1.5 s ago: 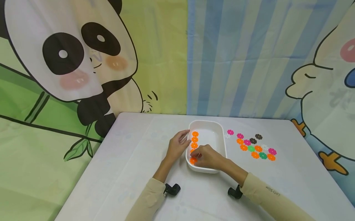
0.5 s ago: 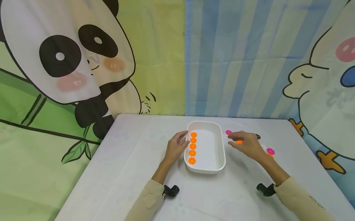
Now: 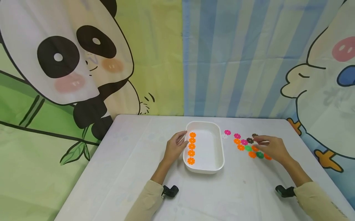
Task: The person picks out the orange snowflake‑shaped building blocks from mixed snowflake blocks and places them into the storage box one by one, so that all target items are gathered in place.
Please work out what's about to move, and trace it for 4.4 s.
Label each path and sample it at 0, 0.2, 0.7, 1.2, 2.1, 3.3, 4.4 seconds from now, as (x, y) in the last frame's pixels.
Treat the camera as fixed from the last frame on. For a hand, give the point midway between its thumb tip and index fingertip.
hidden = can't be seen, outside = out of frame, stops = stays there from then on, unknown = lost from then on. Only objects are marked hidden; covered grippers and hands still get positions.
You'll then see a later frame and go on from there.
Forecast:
orange snowflake block: (255, 148) (255, 148) (255, 147) (255, 147) (254, 146) (204, 121) (198, 129)
right hand: (255, 144) (256, 147) (255, 148) (255, 147) (253, 146) (203, 120) (196, 129)

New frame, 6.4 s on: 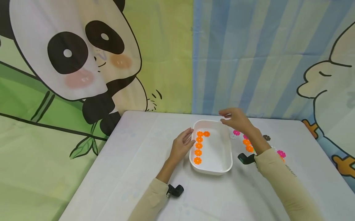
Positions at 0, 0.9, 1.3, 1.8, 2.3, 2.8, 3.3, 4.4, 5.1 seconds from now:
orange snowflake block: (246, 142) (246, 142) (247, 142) (241, 142) (238, 142) (238, 141) (237, 142) (232, 133) (206, 134)
right hand: (218, 118) (246, 142) (246, 142) (245, 142) (238, 142) (238, 141) (236, 143) (230, 135) (204, 136)

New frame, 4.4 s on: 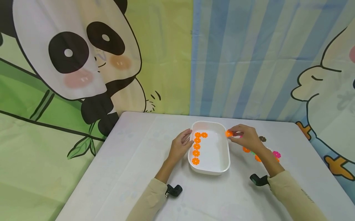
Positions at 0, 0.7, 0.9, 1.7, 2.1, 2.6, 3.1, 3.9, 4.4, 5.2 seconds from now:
orange snowflake block: (229, 134) (205, 135) (202, 137) (205, 140) stops
right hand: (228, 135) (203, 136) (201, 138) (202, 141) (203, 141) (202, 141) (215, 131) (245, 148) (245, 149) (243, 151)

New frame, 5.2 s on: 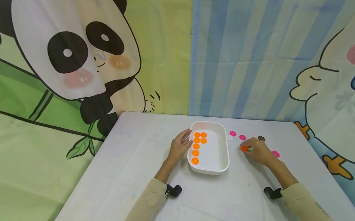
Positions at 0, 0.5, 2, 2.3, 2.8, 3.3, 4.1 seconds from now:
orange snowflake block: (245, 149) (245, 149) (220, 136) (210, 137) (204, 143) (204, 146) (202, 146)
right hand: (242, 150) (243, 150) (218, 137) (208, 138) (201, 144) stops

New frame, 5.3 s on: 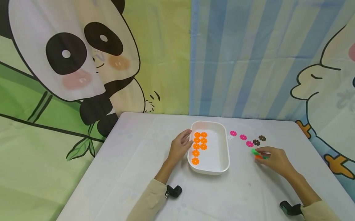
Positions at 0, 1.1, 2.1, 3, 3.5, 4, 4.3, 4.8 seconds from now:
orange snowflake block: (258, 158) (259, 157) (258, 161) (258, 160) (259, 161) (245, 147) (229, 142) (208, 142)
right hand: (256, 157) (256, 159) (254, 165) (256, 163) (256, 164) (244, 149) (227, 142) (205, 143)

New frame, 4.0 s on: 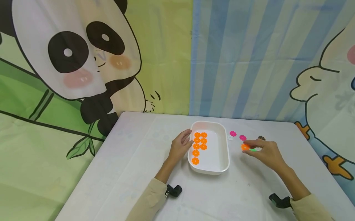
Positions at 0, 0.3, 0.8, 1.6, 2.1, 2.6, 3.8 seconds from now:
orange snowflake block: (245, 147) (229, 142) (208, 142) (204, 148) (204, 152) stops
right hand: (244, 149) (227, 143) (206, 143) (201, 150) (200, 154) (200, 155) (235, 141)

